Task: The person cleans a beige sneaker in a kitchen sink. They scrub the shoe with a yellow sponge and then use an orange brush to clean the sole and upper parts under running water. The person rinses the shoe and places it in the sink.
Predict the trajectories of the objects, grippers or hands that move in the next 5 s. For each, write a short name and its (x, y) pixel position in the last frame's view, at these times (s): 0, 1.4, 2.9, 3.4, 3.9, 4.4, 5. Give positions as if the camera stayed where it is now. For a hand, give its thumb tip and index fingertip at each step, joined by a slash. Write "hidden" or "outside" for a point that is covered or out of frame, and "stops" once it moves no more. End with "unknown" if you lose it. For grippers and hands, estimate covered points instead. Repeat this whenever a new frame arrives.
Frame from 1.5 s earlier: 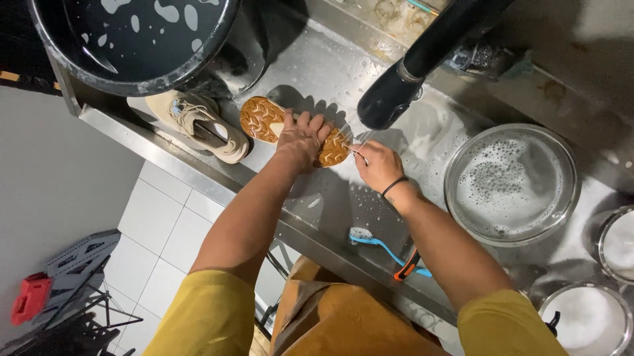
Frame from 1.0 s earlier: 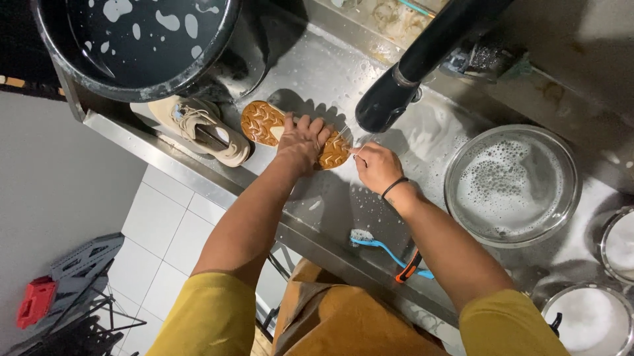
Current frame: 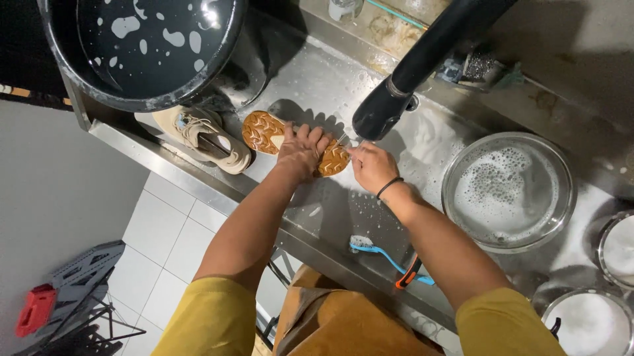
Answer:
left hand: (315, 176)/(328, 139) (310, 161)/(325, 144) stops

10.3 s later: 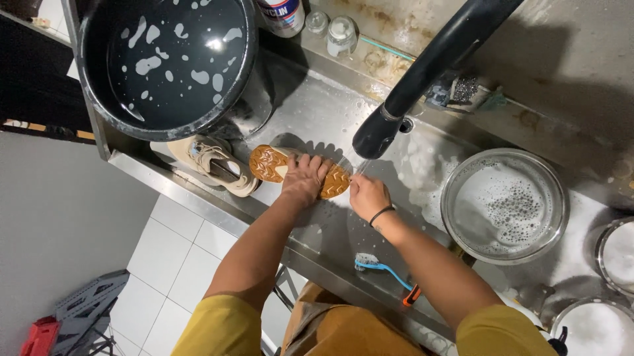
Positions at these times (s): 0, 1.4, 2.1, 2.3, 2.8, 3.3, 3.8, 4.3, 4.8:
beige sneaker with brown gum sole: (299, 172) (303, 173) (302, 171) (303, 172) (304, 171) (304, 172) (304, 174) (320, 180) (325, 181)
small screwdriver with black and yellow handle: (352, 178) (345, 175) (352, 170) (358, 170) (347, 166) (357, 169) (358, 175) (361, 170) (354, 188)
left hand: (313, 181)/(328, 162) (324, 199)/(327, 157) (326, 201)/(326, 163) (325, 201)/(325, 163) (326, 203)/(326, 165) (325, 202)/(326, 164) (291, 175)/(297, 154) (313, 198)/(317, 168) (316, 198)/(317, 169)
right hand: (354, 179)/(352, 179) (347, 174)/(342, 171) (349, 171)/(347, 169) (356, 169)/(353, 166) (350, 173)/(346, 172) (357, 174)/(356, 175) (359, 173)/(355, 172) (358, 168)/(356, 164) (354, 184)/(353, 186)

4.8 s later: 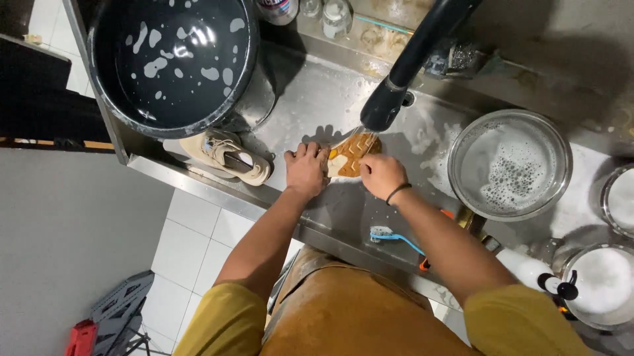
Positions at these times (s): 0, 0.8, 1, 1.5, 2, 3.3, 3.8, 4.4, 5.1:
beige sneaker with brown gum sole: (335, 162) (335, 156) (335, 160) (328, 158) (308, 161) stops
orange and black scrub brush: (426, 261) (426, 261) (426, 261) (453, 255) (378, 164) (359, 111) (361, 133) (339, 131) (345, 129)
small screwdriver with black and yellow handle: (364, 165) (520, 67) stops
left hand: (327, 180)/(325, 151) (324, 174)/(325, 144) (320, 179)/(324, 146) (316, 177)/(318, 145) (314, 164)/(323, 143) (323, 180)/(319, 141) stops
right hand: (363, 162)/(362, 164) (450, 119)/(455, 116) (424, 210)/(422, 204) (429, 239)/(444, 239) (370, 175)/(372, 159) (356, 145)/(353, 139) (361, 156)/(356, 146) (353, 157)/(346, 138) (354, 151)/(350, 137)

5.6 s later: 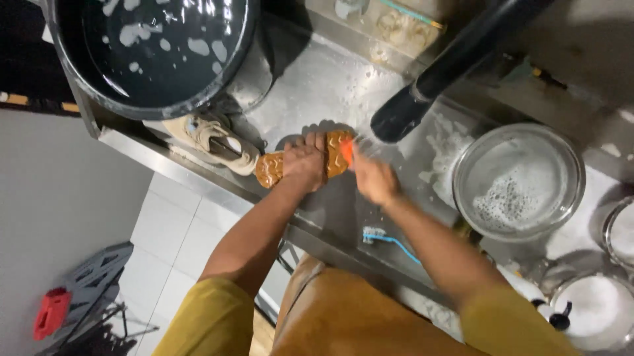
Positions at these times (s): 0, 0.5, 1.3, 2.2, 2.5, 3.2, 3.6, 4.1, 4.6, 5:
beige sneaker with brown gum sole: (306, 159) (308, 166) (329, 166) (344, 176) (337, 177) (343, 174) (344, 171) (346, 167) (348, 170) (343, 155)
orange and black scrub brush: (351, 154) (344, 147) (371, 151) (369, 135) (349, 153) (376, 149) (353, 177) (367, 169) (376, 162) (347, 153)
left hand: (320, 174)/(318, 136) (322, 174)/(318, 144) (342, 163)/(337, 140) (337, 188)/(329, 182) (342, 201)/(325, 178) (343, 206)/(323, 177) (344, 198)/(321, 174) (347, 197)/(323, 173) (347, 195)/(325, 169) (342, 192)/(318, 163)
right hand: (358, 163)/(353, 144) (351, 158)/(348, 138) (370, 155)/(372, 142) (364, 151)/(366, 137) (356, 155)/(355, 145) (370, 164)/(370, 154) (363, 173)/(360, 172) (375, 170)/(379, 153) (374, 169)/(379, 151) (350, 164)/(348, 148)

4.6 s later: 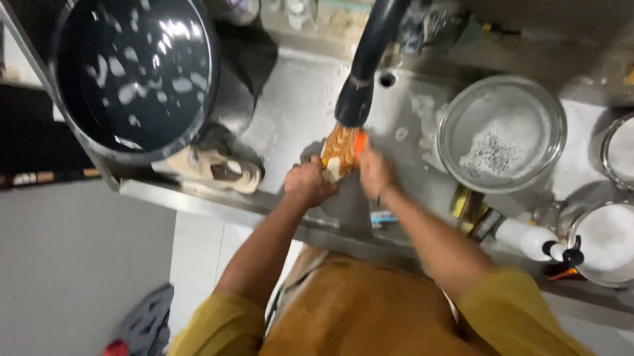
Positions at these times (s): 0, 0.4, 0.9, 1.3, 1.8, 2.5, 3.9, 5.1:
beige sneaker with brown gum sole: (336, 161) (329, 149) (320, 153) (329, 147) (334, 142) (338, 149) (331, 144) (333, 148)
orange and black scrub brush: (362, 147) (332, 146) (342, 116) (325, 164) (328, 157) (338, 137) (340, 146) (341, 134)
left hand: (340, 184)/(315, 165) (335, 183)/(308, 162) (322, 196)/(293, 161) (317, 184)/(301, 161) (323, 184)/(309, 160) (323, 186)/(311, 160) (322, 195)/(308, 161) (319, 185)/(310, 160)
right hand: (361, 154)/(363, 137) (336, 155)/(332, 141) (345, 123)/(345, 104) (333, 162)/(335, 151) (338, 158)/(338, 148) (342, 141)/(340, 119) (347, 151)/(332, 133) (350, 152)/(347, 142)

